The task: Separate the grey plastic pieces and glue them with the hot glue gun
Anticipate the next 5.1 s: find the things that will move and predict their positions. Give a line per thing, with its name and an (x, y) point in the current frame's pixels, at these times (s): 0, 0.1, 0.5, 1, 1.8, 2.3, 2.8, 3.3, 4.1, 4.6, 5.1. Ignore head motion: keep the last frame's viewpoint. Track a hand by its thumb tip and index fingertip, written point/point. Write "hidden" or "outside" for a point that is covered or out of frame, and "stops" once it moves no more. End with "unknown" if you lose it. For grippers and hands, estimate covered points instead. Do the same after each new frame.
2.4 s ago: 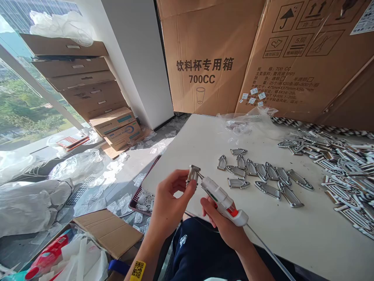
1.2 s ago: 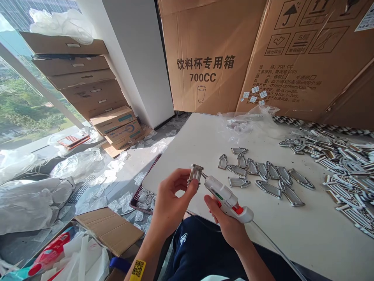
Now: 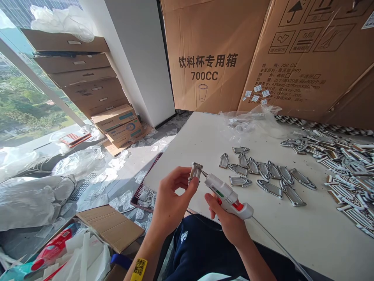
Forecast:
white hot glue gun: (227, 197) (227, 197) (223, 194) (219, 194) (234, 197) (231, 199) (226, 203) (222, 203) (219, 203) (220, 201) (220, 198)
grey pointed plastic piece: (195, 173) (195, 173) (193, 172) (188, 170) (189, 175) (184, 171) (187, 172) (190, 174) stops
left hand: (199, 178)/(199, 175) (198, 178)/(198, 175) (191, 178)/(196, 172) (190, 172)/(193, 168) (193, 172)/(189, 166) (187, 170)/(184, 167) (193, 172)/(188, 164) (198, 175)/(192, 171) (196, 175)/(190, 170) (195, 175)/(190, 173) (194, 174)/(192, 175)
right hand: (207, 194)/(212, 211) (207, 193)/(210, 213) (208, 191)/(203, 202) (206, 194)/(202, 199) (216, 192)/(207, 199) (213, 195)/(205, 201) (207, 196)/(205, 211) (203, 198)/(206, 213) (201, 197)/(214, 216) (202, 194)/(208, 216) (204, 190)/(203, 210)

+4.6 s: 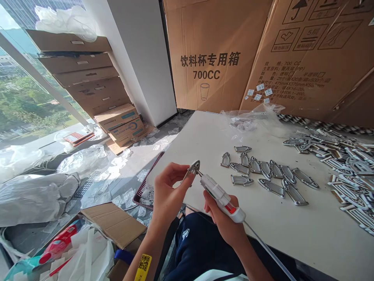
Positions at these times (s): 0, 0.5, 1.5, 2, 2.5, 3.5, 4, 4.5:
white hot glue gun: (221, 199) (221, 196) (251, 190) (251, 190) (246, 188) (234, 194) (231, 196) (229, 195)
grey pointed plastic piece: (192, 171) (193, 170) (203, 153) (206, 142) stops
grey pointed plastic piece: (226, 159) (226, 159) (226, 159) (227, 158) (218, 177) (196, 159) (202, 165) (204, 165)
left hand: (197, 173)/(192, 171) (196, 172)/(194, 172) (204, 155)/(201, 151) (229, 163)/(229, 154) (216, 174)/(215, 165) (201, 162)/(201, 163) (209, 170)/(204, 169) (209, 171)/(205, 172)
right hand: (203, 192)/(209, 213) (206, 188)/(205, 207) (234, 179)/(225, 183) (234, 178)/(225, 183) (230, 180)/(219, 184) (216, 190)/(210, 201) (213, 191)/(208, 201) (212, 190)/(209, 204)

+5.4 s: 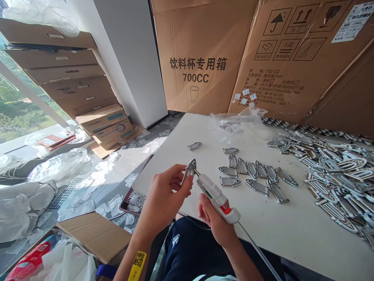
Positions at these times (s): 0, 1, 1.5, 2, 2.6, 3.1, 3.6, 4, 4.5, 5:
grey pointed plastic piece: (189, 172) (187, 169) (186, 163) (175, 165) (191, 177) (191, 179) (190, 179) (190, 180) (190, 179) (183, 170)
left hand: (196, 176)/(195, 176) (188, 172)/(189, 170) (188, 167)/(188, 167) (185, 162)/(180, 160) (194, 170)/(192, 164) (195, 173)/(192, 165) (194, 173)/(192, 166) (194, 173)/(192, 165) (194, 173)/(191, 165) (185, 169)/(187, 163)
right hand: (200, 194)/(206, 215) (200, 189)/(194, 190) (203, 192)/(196, 194) (204, 195)/(197, 199) (202, 197)/(197, 208) (200, 195)/(197, 210) (200, 196)/(203, 214) (201, 196)/(203, 212) (200, 194)/(203, 215) (196, 193)/(199, 209)

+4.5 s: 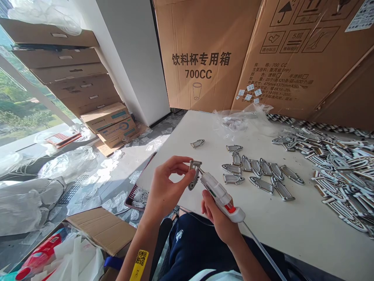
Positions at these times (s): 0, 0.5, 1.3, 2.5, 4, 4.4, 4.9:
white hot glue gun: (221, 197) (217, 193) (229, 194) (233, 194) (221, 194) (221, 193) (218, 190)
grey pointed plastic piece: (194, 175) (187, 165) (182, 158) (180, 149) stops
grey pointed plastic piece: (234, 179) (234, 179) (234, 179) (202, 181) (196, 166) stops
left hand: (197, 169)/(194, 162) (189, 166)/(191, 159) (186, 164)/(180, 156) (205, 180)/(203, 179) (201, 167)/(199, 158) (201, 167)/(199, 159) (197, 165)/(198, 157)
right hand: (204, 190)/(207, 211) (200, 189)/(202, 205) (211, 188)/(209, 200) (215, 187)/(211, 201) (205, 188)/(207, 203) (205, 187)/(207, 207) (203, 185)/(204, 204)

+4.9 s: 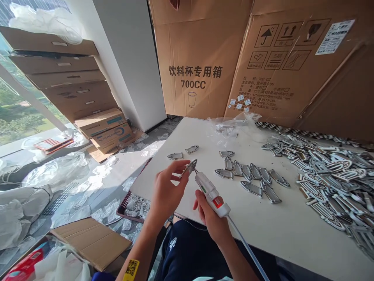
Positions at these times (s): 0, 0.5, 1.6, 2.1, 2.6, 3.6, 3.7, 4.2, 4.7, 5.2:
white hot glue gun: (211, 194) (209, 186) (213, 197) (214, 198) (214, 200) (213, 195) (211, 194) (227, 195) (243, 205) (240, 202)
grey pointed plastic piece: (189, 169) (193, 157) (189, 169) (189, 172) (188, 173) (185, 170) (183, 170) (178, 171) stops
left hand: (190, 170)/(192, 163) (191, 163)/(187, 155) (194, 167)/(190, 165) (195, 170)/(191, 166) (195, 171)/(190, 166) (189, 171)/(190, 168) (186, 172)/(190, 168) (179, 171)/(181, 165) (212, 185)/(222, 176) (217, 192)/(223, 177)
right hand: (196, 190)/(197, 209) (198, 182)/(194, 185) (196, 195)/(195, 203) (199, 194)/(198, 206) (198, 193)/(200, 210) (198, 189)/(197, 204) (197, 189)/(194, 195) (210, 189)/(206, 190) (223, 191)/(220, 193) (220, 190)/(216, 192)

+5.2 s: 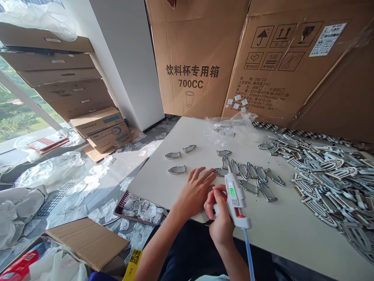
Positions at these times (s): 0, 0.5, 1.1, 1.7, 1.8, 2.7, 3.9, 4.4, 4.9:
white hot glue gun: (236, 201) (234, 199) (234, 199) (234, 193) (234, 194) (231, 194) (217, 196) stops
grey pointed plastic piece: (221, 172) (214, 173) (207, 177) (203, 178) (205, 180) (201, 176) (195, 169) (196, 170) (193, 168)
left hand: (214, 191)/(220, 177) (214, 192)/(221, 175) (208, 181)/(211, 174) (210, 181)/(206, 178) (210, 184)/(207, 179) (206, 180)/(201, 181) (201, 173)/(199, 171) (203, 174)/(201, 172) (196, 172)/(199, 170)
right hand: (217, 190)/(213, 191) (214, 189)/(212, 191) (214, 189)/(212, 192) (217, 184)/(216, 180) (217, 184)/(211, 181) (213, 187)/(208, 192) (201, 188)/(199, 204) (201, 188)/(206, 210) (204, 186)/(199, 204)

